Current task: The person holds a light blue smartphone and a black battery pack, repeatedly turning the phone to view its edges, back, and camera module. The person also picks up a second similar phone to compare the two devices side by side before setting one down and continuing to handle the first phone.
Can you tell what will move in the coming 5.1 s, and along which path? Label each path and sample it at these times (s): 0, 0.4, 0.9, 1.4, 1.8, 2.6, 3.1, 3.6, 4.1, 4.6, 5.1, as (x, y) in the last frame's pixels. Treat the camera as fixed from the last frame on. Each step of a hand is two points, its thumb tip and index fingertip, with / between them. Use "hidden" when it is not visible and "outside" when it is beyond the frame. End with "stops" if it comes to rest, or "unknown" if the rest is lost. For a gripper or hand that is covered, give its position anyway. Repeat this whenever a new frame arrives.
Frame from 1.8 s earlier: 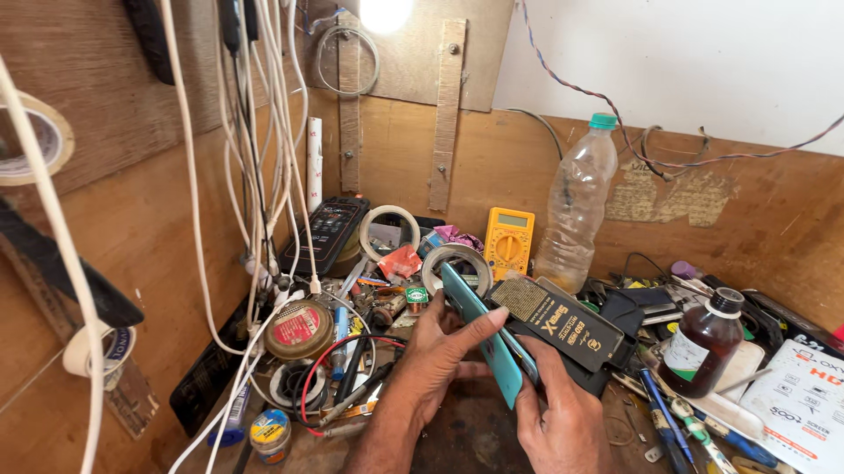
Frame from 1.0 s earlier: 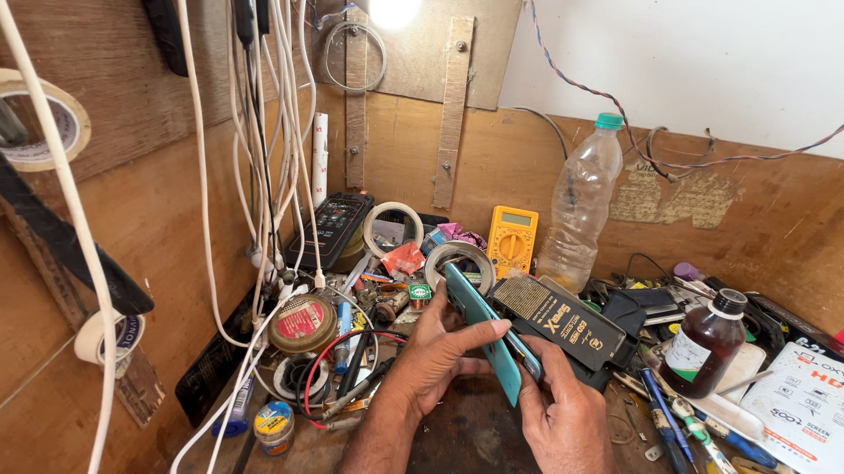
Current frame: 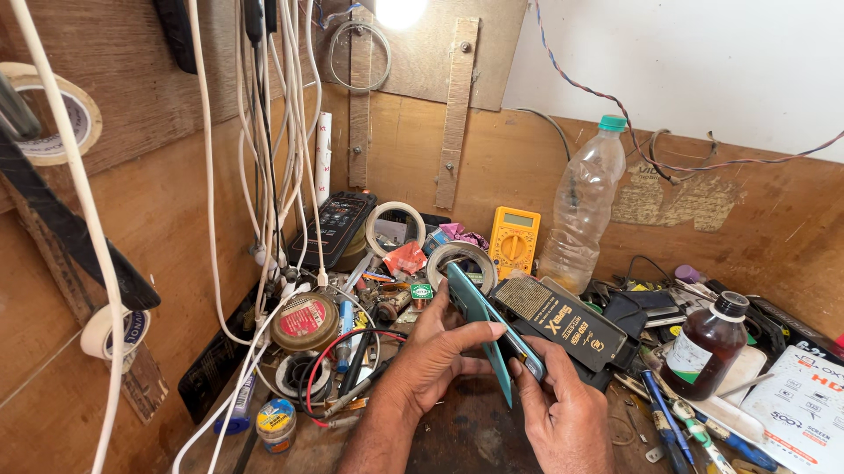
light blue smartphone: (492, 328) (492, 327) (493, 328) (489, 328) (485, 330) (486, 328) (484, 334) (499, 327) (531, 307) (472, 338) (461, 349)
left hand: (496, 331)/(471, 278) (494, 332)/(474, 280) (491, 334)/(474, 278) (494, 329)/(473, 278) (489, 310)/(468, 281) (479, 314)/(464, 287) (484, 313)/(465, 286) (442, 279)/(461, 286) (390, 272)/(427, 272) (376, 288)/(443, 265) (384, 288)/(443, 277)
right hand: (518, 367)/(523, 342) (520, 365)/(524, 342) (519, 364)/(525, 343) (521, 370)/(525, 336) (517, 375)/(521, 341) (516, 366)/(522, 346) (515, 368)/(521, 344) (542, 351)/(538, 336) (574, 344)/(556, 325) (532, 359)/(512, 341) (530, 370)/(522, 361)

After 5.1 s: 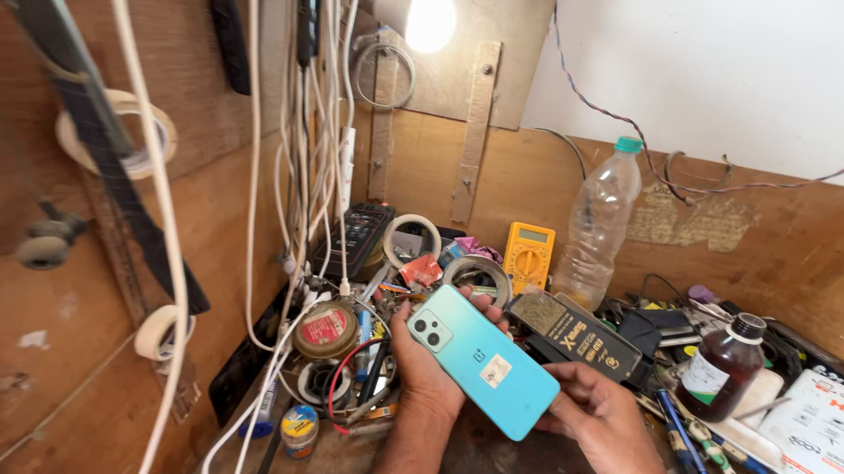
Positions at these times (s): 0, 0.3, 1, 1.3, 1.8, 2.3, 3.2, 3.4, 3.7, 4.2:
left hand: (407, 299)/(466, 289) (409, 301)/(469, 290) (418, 303)/(478, 291) (424, 302)/(481, 291) (420, 299)/(478, 291) (422, 300)/(477, 294) (422, 301)/(478, 295) (425, 301)/(480, 293) (427, 300)/(479, 291) (419, 299)/(469, 284)
right hand: (548, 384)/(539, 375) (555, 360)/(548, 352) (478, 366)/(518, 349) (480, 361)/(511, 353) (476, 344)/(499, 339) (474, 343)/(497, 342) (474, 343)/(501, 339) (479, 345)/(505, 344) (502, 340)/(505, 342) (565, 337)/(553, 344)

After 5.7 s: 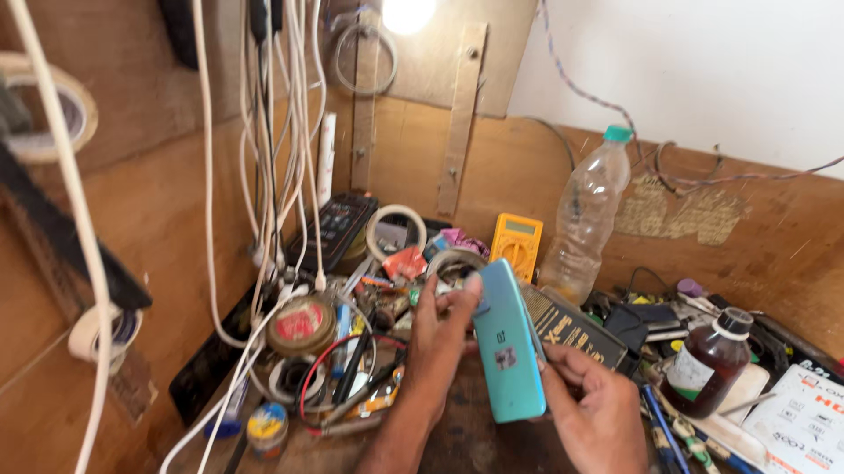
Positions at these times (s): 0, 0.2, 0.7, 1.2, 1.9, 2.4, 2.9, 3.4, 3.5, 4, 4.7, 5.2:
light blue smartphone: (508, 341) (501, 346) (497, 348) (494, 347) (491, 347) stops
left hand: (468, 286)/(442, 277) (503, 307)/(451, 275) (503, 319)/(459, 280) (495, 317)/(461, 280) (490, 304)/(467, 280) (478, 305)/(455, 275) (475, 307)/(455, 277) (472, 305)/(456, 277) (472, 305)/(456, 277) (474, 307)/(455, 277) (473, 305)/(448, 277) (472, 304)/(441, 280)
right hand: (538, 365)/(531, 351) (529, 368)/(532, 348) (520, 373)/(523, 350) (519, 368)/(522, 348) (511, 370)/(514, 348) (504, 371)/(506, 347) (506, 371)/(508, 348) (507, 371)/(509, 351) (506, 370)/(509, 349) (507, 370)/(509, 349) (581, 339)/(590, 332) (563, 365)/(590, 321)

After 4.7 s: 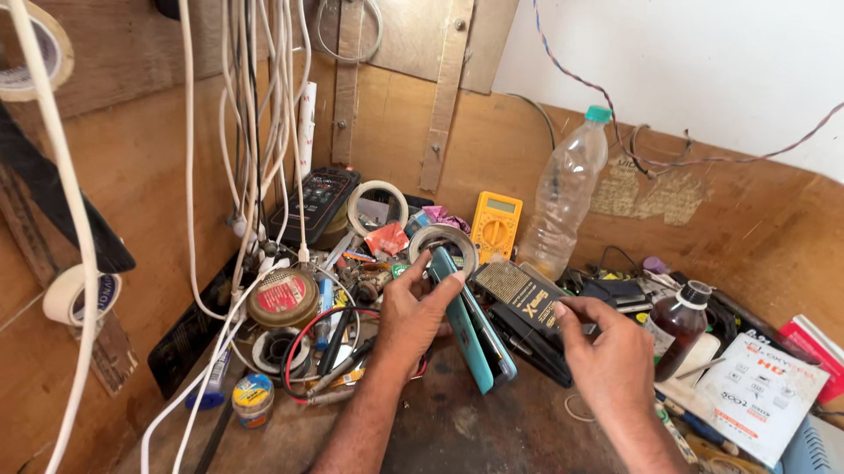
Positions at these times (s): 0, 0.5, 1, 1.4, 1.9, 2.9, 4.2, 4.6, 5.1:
black SuperX screen protector card: (534, 302) (533, 301) (533, 299) (563, 253) (560, 314) (603, 286) (490, 197) (513, 203) (516, 199)
left hand: (459, 278)/(433, 252) (458, 277)/(426, 255) (456, 278)/(424, 256) (455, 276)/(436, 253) (454, 279)/(437, 255) (458, 274)/(439, 253) (474, 282)/(439, 246) (486, 297)/(444, 248) (487, 296)/(470, 261)
right hand: (559, 309)/(566, 303) (540, 334)/(565, 294) (544, 334)/(563, 309) (597, 277)/(600, 282) (601, 346)/(592, 303) (548, 315)/(547, 314) (478, 262)/(484, 266) stops

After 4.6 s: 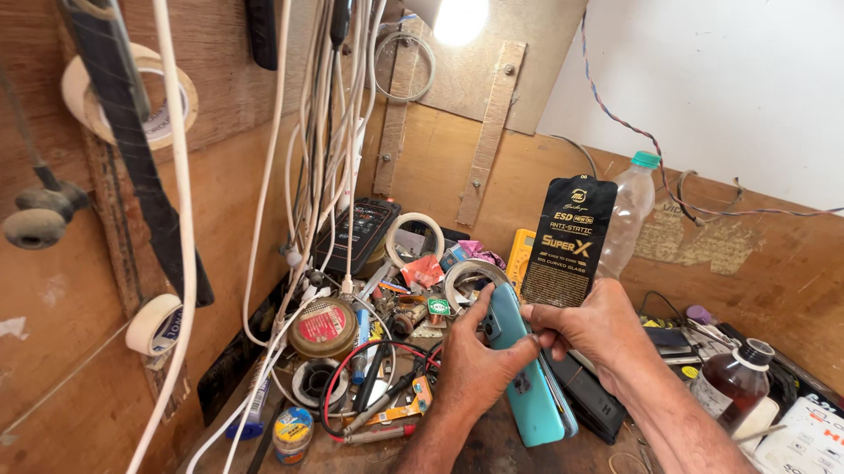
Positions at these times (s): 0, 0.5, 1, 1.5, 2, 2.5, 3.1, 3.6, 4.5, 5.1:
light blue smartphone: (527, 365) (531, 370) (530, 369) (530, 373) (527, 374) (538, 378) (537, 397) (541, 397) (538, 399) (539, 408)
black SuperX screen protector card: (568, 248) (570, 243) (555, 241) (561, 251) (556, 244) (592, 260) (592, 292) (607, 292) (617, 293) (608, 299)
left hand: (534, 343)/(486, 287) (537, 343)/(516, 303) (540, 345)/(514, 307) (538, 346)/(488, 295) (540, 346)/(520, 316) (546, 348)/(474, 300) (479, 325)/(498, 326) (498, 318)/(514, 320) (558, 366)/(525, 316) (557, 369)/(534, 324)
right hand: (526, 312)/(530, 312) (528, 305)/(531, 306) (522, 305)/(526, 300) (523, 314)/(527, 313) (518, 307)/(523, 305) (546, 313)/(551, 320) (549, 339)/(549, 338) (553, 340)/(559, 343) (558, 339)/(558, 338) (555, 335)/(557, 336)

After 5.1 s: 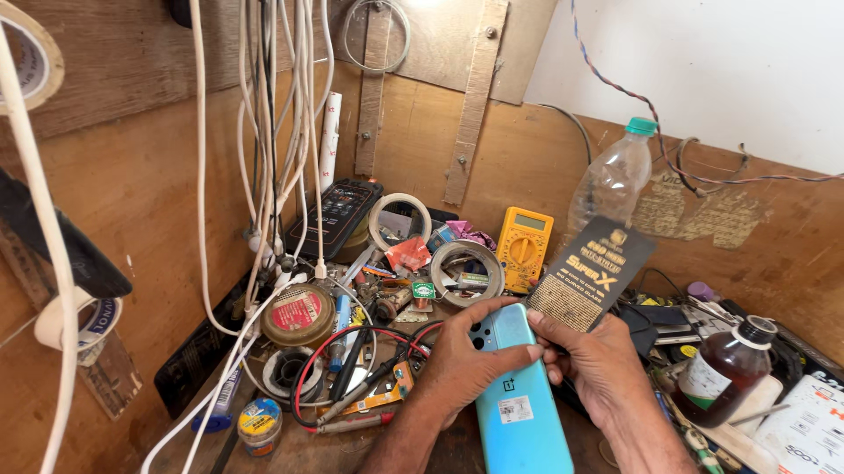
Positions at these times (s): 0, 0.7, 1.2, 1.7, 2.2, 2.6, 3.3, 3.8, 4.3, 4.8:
light blue smartphone: (516, 394) (514, 398) (517, 401) (519, 413) (510, 410) (487, 381) (480, 387) (489, 366) (485, 363) (478, 357)
black SuperX screen protector card: (589, 278) (584, 288) (586, 279) (562, 272) (569, 271) (579, 325) (570, 366) stops
left hand: (534, 353)/(513, 305) (458, 302)/(499, 318) (459, 300)/(518, 315) (469, 301)/(552, 351) (465, 300)/(536, 342) (420, 288)/(495, 304) (411, 288)/(485, 306) (442, 303)/(496, 310) (440, 306)/(494, 309) (436, 307)/(490, 309)
right hand: (535, 317)/(539, 318) (536, 323)/(538, 322) (544, 321)/(545, 321) (540, 322)/(550, 335) (547, 312)/(551, 319) (580, 318)/(630, 318) outside/(498, 414) (497, 455)/(519, 418) (496, 458)/(505, 431) (508, 435)/(493, 397)

